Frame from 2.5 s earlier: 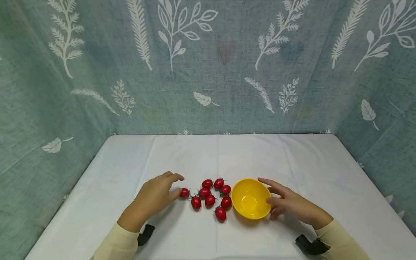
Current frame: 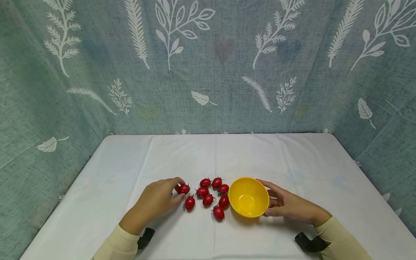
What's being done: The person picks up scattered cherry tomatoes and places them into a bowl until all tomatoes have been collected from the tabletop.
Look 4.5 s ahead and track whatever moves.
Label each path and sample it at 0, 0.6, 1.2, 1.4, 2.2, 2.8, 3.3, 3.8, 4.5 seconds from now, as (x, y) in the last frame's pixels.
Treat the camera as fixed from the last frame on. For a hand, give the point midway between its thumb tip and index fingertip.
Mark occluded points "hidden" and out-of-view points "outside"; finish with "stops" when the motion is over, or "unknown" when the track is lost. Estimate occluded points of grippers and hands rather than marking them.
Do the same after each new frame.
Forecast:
red cherry tomato: (184, 189) (193, 189) (220, 189) (228, 190) (242, 193) (244, 196) stops
left hand: (177, 190) (187, 191) (213, 190) (221, 191) (234, 194) (237, 197) (237, 199) (232, 191) (192, 190)

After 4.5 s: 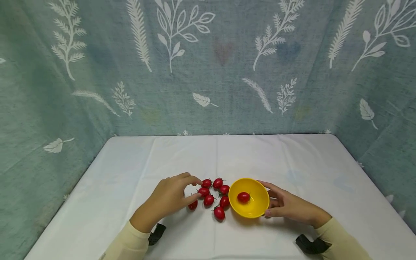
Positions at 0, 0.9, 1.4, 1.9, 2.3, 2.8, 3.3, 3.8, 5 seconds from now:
red cherry tomato: (193, 205) (192, 203) (193, 202) (193, 202) (193, 201) (201, 194) (223, 190) (238, 191) (242, 196)
left hand: (193, 190) (187, 203) (187, 204) (188, 204) (187, 203) (197, 194) (216, 191) (231, 193) (237, 198)

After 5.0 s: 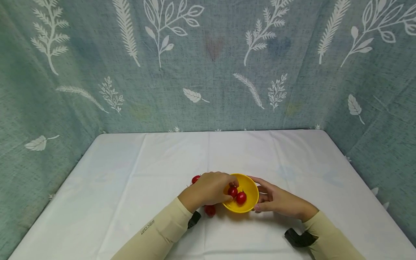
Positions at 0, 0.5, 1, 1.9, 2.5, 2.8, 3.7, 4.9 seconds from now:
red cherry tomato: (233, 192) (229, 200) stops
red cherry tomato: (194, 189) (194, 189) (194, 189) (194, 188) (192, 191) (192, 191) (194, 188) (208, 185)
left hand: (227, 194) (222, 188) (197, 187) (186, 192) (186, 194) (186, 193) (186, 190) (202, 186)

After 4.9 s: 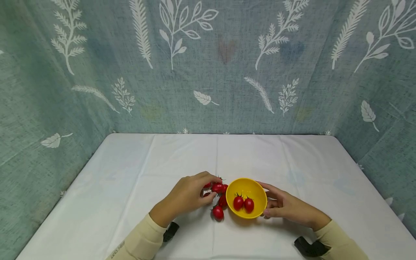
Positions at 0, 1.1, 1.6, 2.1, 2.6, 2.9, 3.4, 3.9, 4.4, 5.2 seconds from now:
red cherry tomato: (218, 188) (243, 190) (244, 192) stops
red cherry tomato: (207, 183) (207, 183) (207, 183) (207, 183) (207, 183) (207, 183) (206, 184) (205, 186) (206, 184) (217, 182)
left hand: (211, 188) (234, 191) (237, 193) (229, 188) (205, 182) (201, 183) (199, 186) (198, 188) (199, 186) (210, 183)

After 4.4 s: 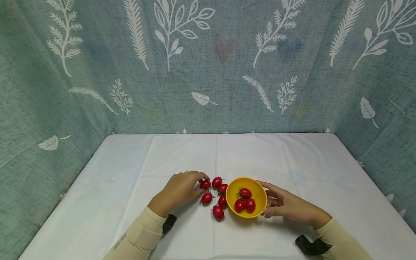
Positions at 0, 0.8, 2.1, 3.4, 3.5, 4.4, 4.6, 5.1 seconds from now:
red cherry tomato: (205, 184) (216, 182) (234, 197) (234, 201) stops
left hand: (198, 186) (209, 183) (227, 198) (221, 194) (218, 193) (202, 199) stops

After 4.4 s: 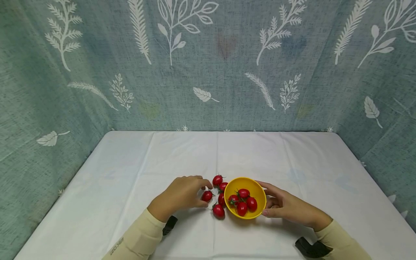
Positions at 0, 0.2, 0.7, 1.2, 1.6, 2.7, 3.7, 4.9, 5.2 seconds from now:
red cherry tomato: (207, 196) (207, 196) (207, 195) (210, 192) (215, 188) (241, 192) (245, 198) stops
left hand: (202, 198) (201, 198) (201, 198) (204, 194) (209, 189) (234, 194) (228, 189) (211, 184) (209, 185)

